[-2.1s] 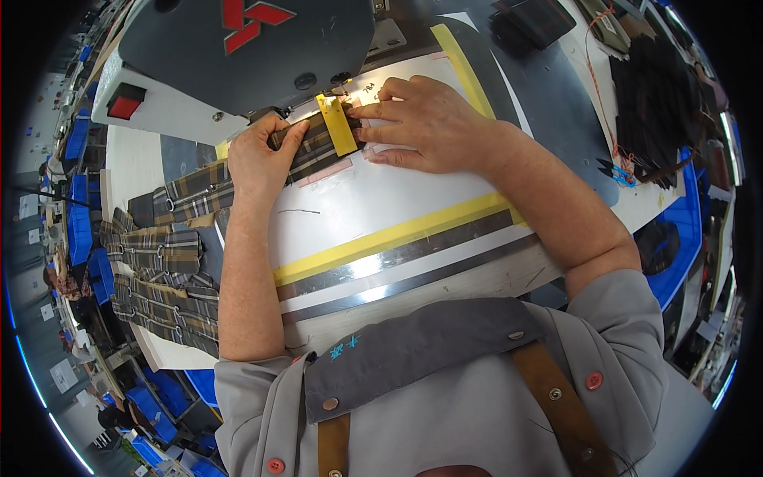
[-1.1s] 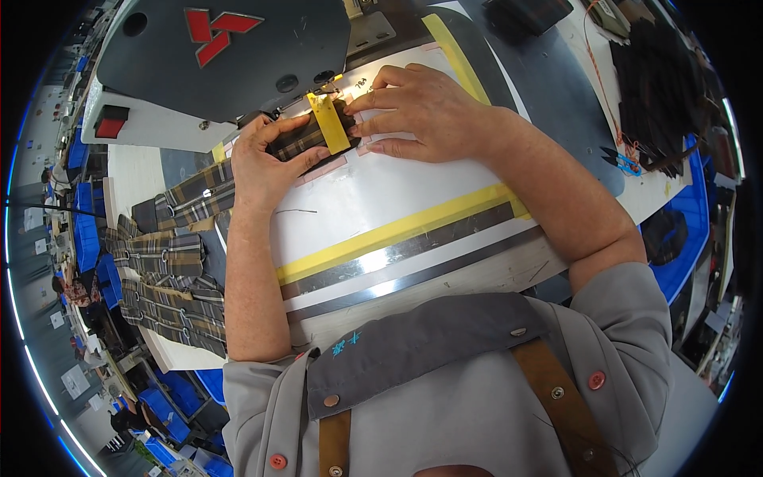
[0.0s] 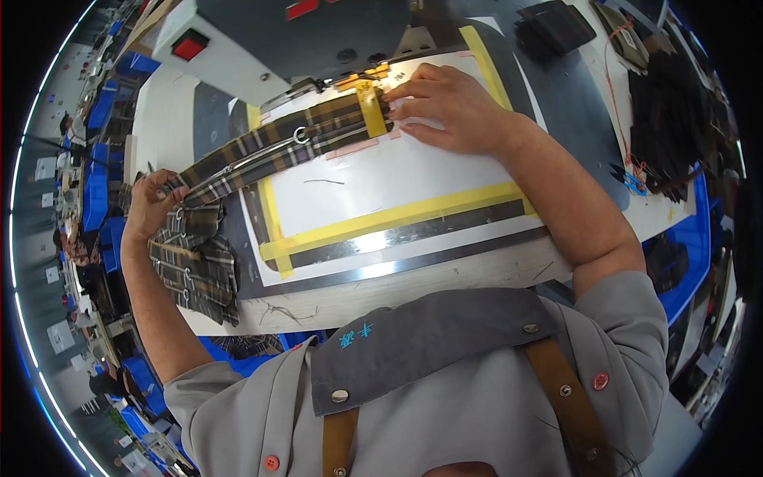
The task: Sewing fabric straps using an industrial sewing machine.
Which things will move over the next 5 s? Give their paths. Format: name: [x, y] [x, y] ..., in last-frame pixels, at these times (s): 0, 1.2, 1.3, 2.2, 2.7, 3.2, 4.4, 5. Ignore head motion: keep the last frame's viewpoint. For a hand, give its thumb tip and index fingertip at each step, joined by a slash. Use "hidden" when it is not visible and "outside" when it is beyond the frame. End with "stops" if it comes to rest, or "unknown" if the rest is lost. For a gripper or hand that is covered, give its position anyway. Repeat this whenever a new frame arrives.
plaid zipper strap with dark end panel: [272, 148] hidden hidden [431, 53] [330, 166] [290, 136] [304, 131] [291, 142]
left hand: [188, 189]/[174, 186] [291, 101]/[305, 84] [304, 97]/[320, 81] [270, 99]/[307, 78] [288, 151]/[300, 134] [238, 143]/[253, 119] [407, 179]/[387, 161] [381, 115]/[377, 112]
right hand: [407, 130]/[402, 121] [292, 209]/[276, 162] [308, 147]/[291, 145] [408, 62]/[389, 55] [476, 107]/[469, 66] [466, 46]/[452, 28] [415, 123]/[398, 91] [413, 129]/[402, 107]

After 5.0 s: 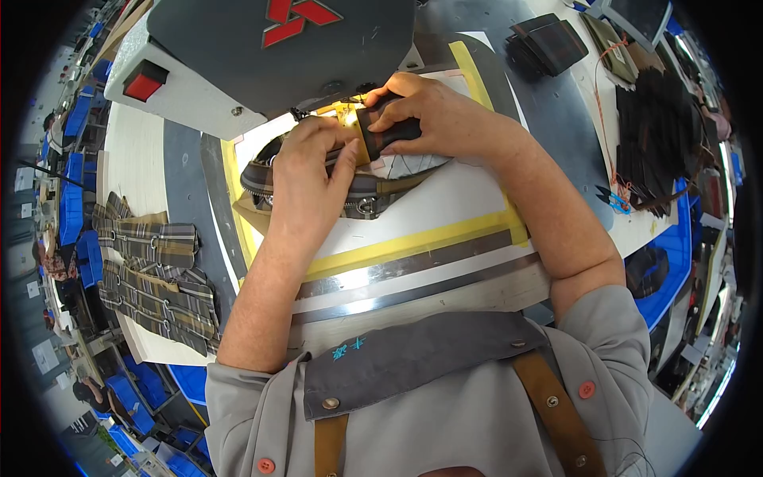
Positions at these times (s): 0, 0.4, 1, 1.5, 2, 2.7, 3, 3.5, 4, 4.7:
plaid zipper strap with dark end panel: [265, 176] [275, 177] [344, 192] [365, 195] [369, 192] [378, 195] [381, 195] [386, 191] [389, 178] [367, 124]
left hand: [359, 145]/[354, 140] [358, 107]/[345, 109] [338, 144]/[326, 135] [345, 167]/[348, 128] [346, 164]/[357, 127] [362, 168]/[366, 140] [361, 168]/[367, 140] [362, 164]/[370, 139] [370, 156]/[374, 127] [384, 158]/[353, 139]
right hand: [393, 156]/[380, 132] [385, 154]/[375, 128] [386, 153]/[376, 131] [385, 154]/[375, 129] [386, 152]/[376, 130] [386, 151]/[374, 120] [396, 138]/[377, 127] [400, 127]/[382, 121] [398, 119]/[380, 114] [390, 86]/[369, 79]

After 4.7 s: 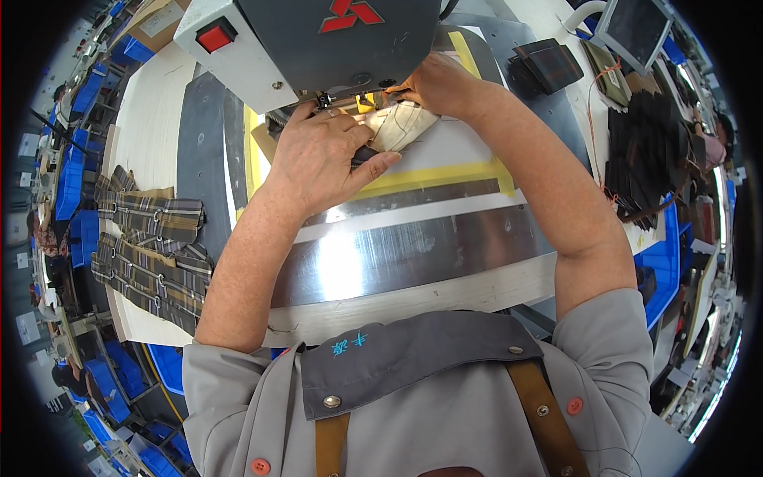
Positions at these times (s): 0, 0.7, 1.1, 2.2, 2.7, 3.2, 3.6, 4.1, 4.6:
plaid zipper strap with dark end panel: [376, 129] [336, 125] [333, 157] hidden hidden hidden hidden hidden hidden
plaid zipper strap: [153, 212] [153, 212] hidden hidden [161, 216] [157, 216] [206, 208] [228, 166] [236, 157]
left hand: [390, 157]/[362, 140] [334, 177]/[324, 145] [312, 214]/[290, 209] [219, 225]/[213, 217] [178, 238]/[168, 218] [162, 198]/[156, 194] [299, 171]/[289, 169] [330, 127]/[316, 121] [351, 144]/[333, 123]
right hand: [399, 98]/[380, 89] [387, 104]/[377, 99] [385, 126]/[382, 122] [631, 235]/[632, 218] [378, 231]/[359, 226] [373, 229]/[358, 225] [394, 223]/[380, 212] [389, 164]/[379, 140] [388, 162]/[383, 139]

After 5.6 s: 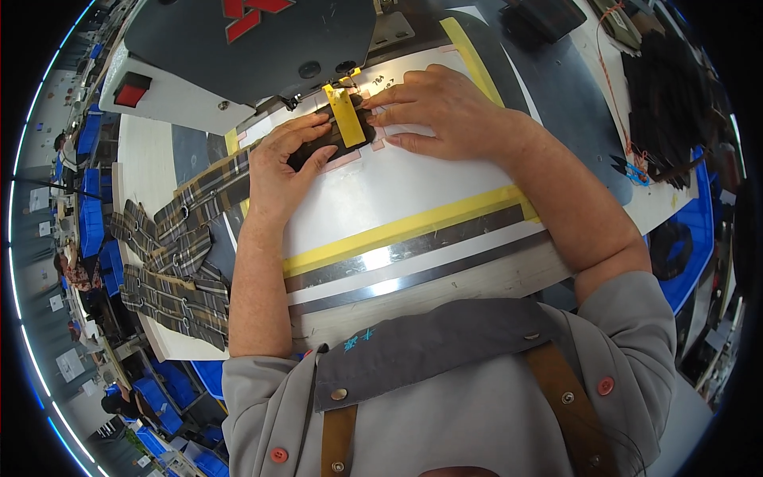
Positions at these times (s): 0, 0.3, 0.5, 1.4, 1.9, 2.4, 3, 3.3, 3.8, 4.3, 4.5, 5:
plaid zipper strap: [221, 185] [219, 185] [220, 184] [218, 185] [241, 175] [213, 194] [214, 193] [244, 172] [223, 187] stops
dark rectangular fabric panel: [548, 14] [548, 14] [548, 14] [548, 14] [540, 7] [528, 4] [531, 5] [453, 77] [407, 120] [394, 109] stops
left hand: [328, 153]/[327, 126] [330, 154]/[326, 130] [330, 153]/[325, 131] [337, 139]/[324, 111] [349, 93]/[336, 98] [288, 134]/[281, 132] [295, 146]/[288, 143] [384, 125]/[398, 125] [361, 129]/[353, 123] [367, 154]/[341, 105] [374, 174]/[366, 119] [382, 185]/[373, 129]
right hand: [395, 141]/[381, 125] [398, 144]/[385, 132] [397, 144]/[384, 132] [419, 69]/[425, 65] [533, 23]/[539, 12] [537, 28]/[545, 27] [547, 26]/[555, 26] [486, 102]/[495, 97] [434, 143]/[391, 118] [423, 115]/[378, 113] [420, 113]/[380, 114] [414, 120]/[376, 118]

